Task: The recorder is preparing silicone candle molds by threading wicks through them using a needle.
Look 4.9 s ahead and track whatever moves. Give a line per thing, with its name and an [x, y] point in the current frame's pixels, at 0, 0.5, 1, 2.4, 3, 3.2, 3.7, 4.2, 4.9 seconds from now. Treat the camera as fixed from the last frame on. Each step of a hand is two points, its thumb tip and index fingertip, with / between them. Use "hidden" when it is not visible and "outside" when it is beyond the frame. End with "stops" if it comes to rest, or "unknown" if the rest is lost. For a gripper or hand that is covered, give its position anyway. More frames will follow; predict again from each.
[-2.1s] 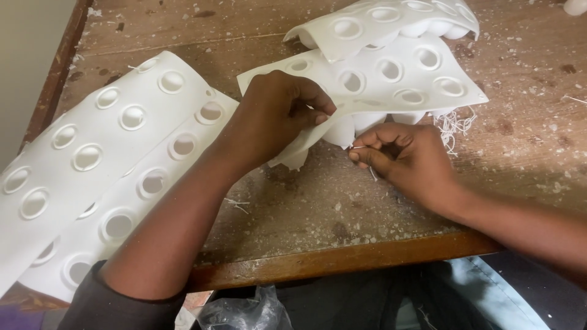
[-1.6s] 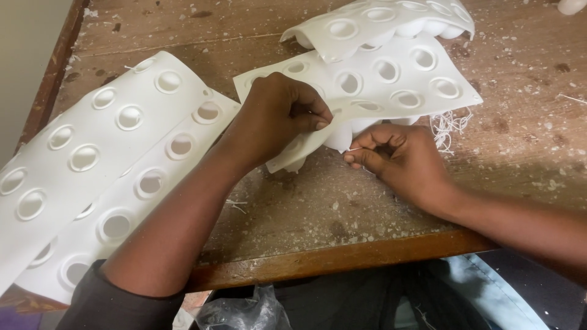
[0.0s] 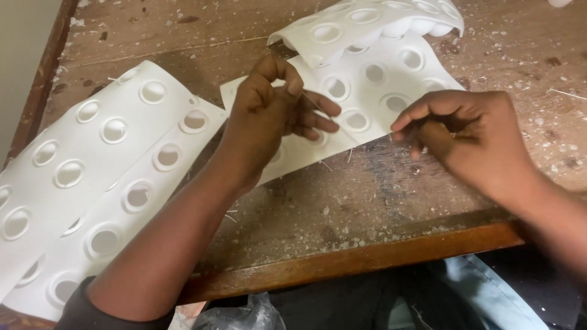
long metal needle: [330, 122] [343, 164] [342, 213] [355, 206] [366, 205] [372, 189] [377, 192] [380, 175] [385, 151]
bundle of white wicks: [440, 128] [433, 131] [385, 166] [382, 182] [383, 187] stops
short white wick: hidden hidden hidden hidden [406, 163] [432, 168] [404, 161] [412, 160] [442, 161]
left hand: [292, 69]/[300, 78] [347, 119]/[347, 128] [388, 180]/[380, 157] [385, 164]/[390, 149] [396, 167]/[402, 165] [394, 166]/[379, 131] [402, 184]/[384, 127] [403, 184]/[391, 155] [386, 151]/[392, 150]
right hand: [428, 124]/[406, 130] [421, 156]/[426, 149] [405, 178]/[397, 172] [395, 185]/[396, 157] [418, 162]/[419, 160] [422, 162]/[422, 161] [417, 170]/[411, 164] [427, 164]/[415, 162] [434, 154]/[431, 157]

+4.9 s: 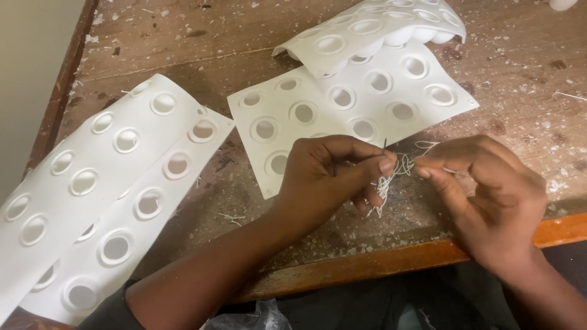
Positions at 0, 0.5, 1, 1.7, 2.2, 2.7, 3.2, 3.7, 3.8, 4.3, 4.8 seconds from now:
short white wick: [440, 169] [421, 176] [401, 184] [391, 167] [391, 164] [390, 165] [392, 165] [394, 166] [395, 166] [399, 162] [394, 161]
left hand: [383, 162]/[389, 159] [391, 180]/[392, 179] [392, 186]/[392, 183] [388, 179]/[390, 177] [389, 177]/[392, 175] [391, 179]/[390, 178] [392, 180]/[392, 179] [396, 184]/[392, 184] [396, 185]/[391, 186] [388, 168]/[396, 149] [390, 179]/[385, 159]
right hand: [432, 162]/[429, 165] [408, 182]/[413, 182] [410, 183]/[414, 180] [405, 163]/[398, 156] [406, 163]/[400, 155] [404, 163]/[398, 155] [403, 162]/[398, 156] [400, 163]/[393, 161] [401, 165]/[392, 165] [399, 164]/[389, 160] [392, 173]/[384, 170]

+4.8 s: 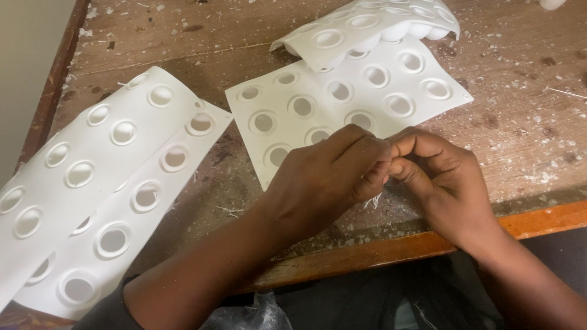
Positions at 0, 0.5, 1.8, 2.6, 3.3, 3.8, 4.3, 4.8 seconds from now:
white silicone candle mold: [347, 105] [347, 105] [347, 105] [347, 105] [354, 109] [368, 94] stops
long metal needle: hidden [383, 154] hidden [369, 155] [353, 159] [322, 177] [314, 181] [316, 181]
left hand: [386, 173]/[381, 153] [388, 165]/[374, 153] [378, 160]/[375, 166] [350, 137]/[342, 153] [267, 162]/[279, 130] [301, 70]/[310, 94] [294, 65]/[302, 93] [295, 66]/[302, 97]
right hand: [388, 168]/[380, 165] [387, 170]/[380, 164] [400, 151]/[395, 150] [384, 168]/[375, 170] [380, 174]/[376, 177] [340, 212]/[327, 194] [332, 214]/[320, 194] [332, 213]/[321, 188]

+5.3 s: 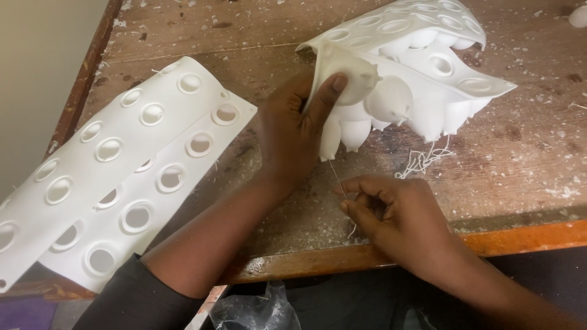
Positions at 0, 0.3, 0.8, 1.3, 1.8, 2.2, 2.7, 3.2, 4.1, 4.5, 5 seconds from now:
white silicone candle mold: [401, 96] [406, 99] [400, 106] [396, 108] [397, 108] [395, 108] [394, 110] [395, 111] [392, 113] [392, 113] [387, 114]
long metal needle: [338, 179] [344, 176] [351, 165] [349, 169] [349, 169] [341, 157] [331, 141] [320, 126] [318, 128] [317, 128] [313, 118]
short white wick: [352, 229] [355, 222] [356, 212] [358, 202] [355, 200] [353, 198] [350, 195] [350, 195] hidden hidden hidden
left hand: [336, 81]/[338, 97] [358, 98]/[340, 107] [333, 81]/[331, 97] [318, 125]/[325, 120] [321, 130]/[327, 123] [325, 141]/[329, 133] [327, 142]/[325, 138] [317, 121]/[315, 122] [316, 99]/[315, 116] [317, 99]/[320, 114] [295, 75]/[307, 74]
right hand: [342, 203]/[338, 185] [349, 193]/[350, 190] [363, 180]/[367, 183] [360, 180]/[357, 170] [364, 177]/[361, 173] [359, 178]/[364, 175] [378, 186]/[376, 185] [382, 182]/[376, 184] [344, 199]/[356, 181] [348, 195]/[356, 180] [352, 198]/[354, 189]

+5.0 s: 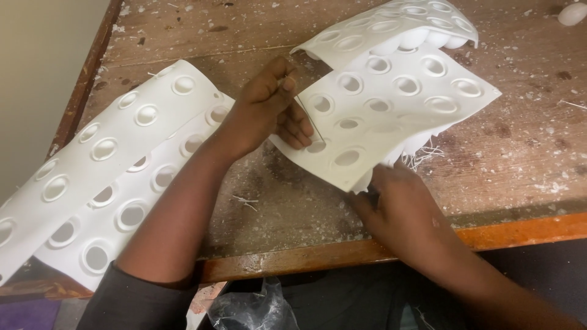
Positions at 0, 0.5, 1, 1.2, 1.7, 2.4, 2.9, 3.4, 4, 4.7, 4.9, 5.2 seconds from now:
white silicone candle mold: [382, 112] [371, 122] [369, 119] [372, 123] [365, 127] [361, 110] [359, 115] [377, 105] stops
long metal needle: [309, 117] [300, 106] [295, 100] [318, 107] hidden hidden hidden hidden [354, 107] [353, 109] stops
bundle of white wicks: hidden [412, 191] [415, 194] [459, 188] [530, 160] [530, 160] [530, 160] [530, 160] hidden hidden hidden hidden
short white wick: hidden hidden hidden hidden hidden hidden hidden [403, 150] [400, 122] [405, 122] [399, 121] [396, 120]
left hand: [291, 75]/[302, 74] [272, 69]/[275, 81] [266, 65]/[267, 78] [283, 83]/[277, 85] [372, 161]/[391, 122] [351, 152]/[362, 116] [345, 159]/[370, 100] [401, 150]/[394, 119] [400, 121]/[397, 124] [394, 124]/[389, 126] [393, 126]/[389, 125] [395, 130]/[389, 123]
right hand: [350, 196]/[352, 188] [424, 190]/[416, 184] [435, 185]/[415, 174] [470, 177]/[468, 169] [493, 145]/[453, 140] [382, 175]/[366, 168] [370, 176]/[363, 172] [407, 148]/[402, 147] [406, 129]/[413, 116] [403, 132]/[399, 112] [406, 122]/[408, 121] [407, 118]/[411, 116]

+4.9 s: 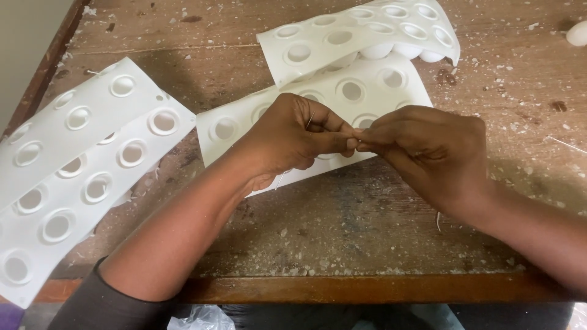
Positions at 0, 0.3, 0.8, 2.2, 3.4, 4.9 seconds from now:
long metal needle: [310, 120] [307, 121] [306, 120] hidden [391, 126] [384, 125]
short white wick: [359, 139] [357, 137] [355, 140] [362, 139] [413, 124] [386, 125]
left hand: [352, 144]/[349, 141] [353, 150]/[350, 139] [351, 143]/[346, 141] [371, 189]/[377, 135] [380, 128]/[382, 109] [381, 138]/[381, 133]
right hand: [366, 141]/[368, 141] [369, 137]/[373, 134] [363, 144]/[368, 138] [376, 145]/[364, 141] [408, 104]/[397, 111] [400, 117]/[388, 116]

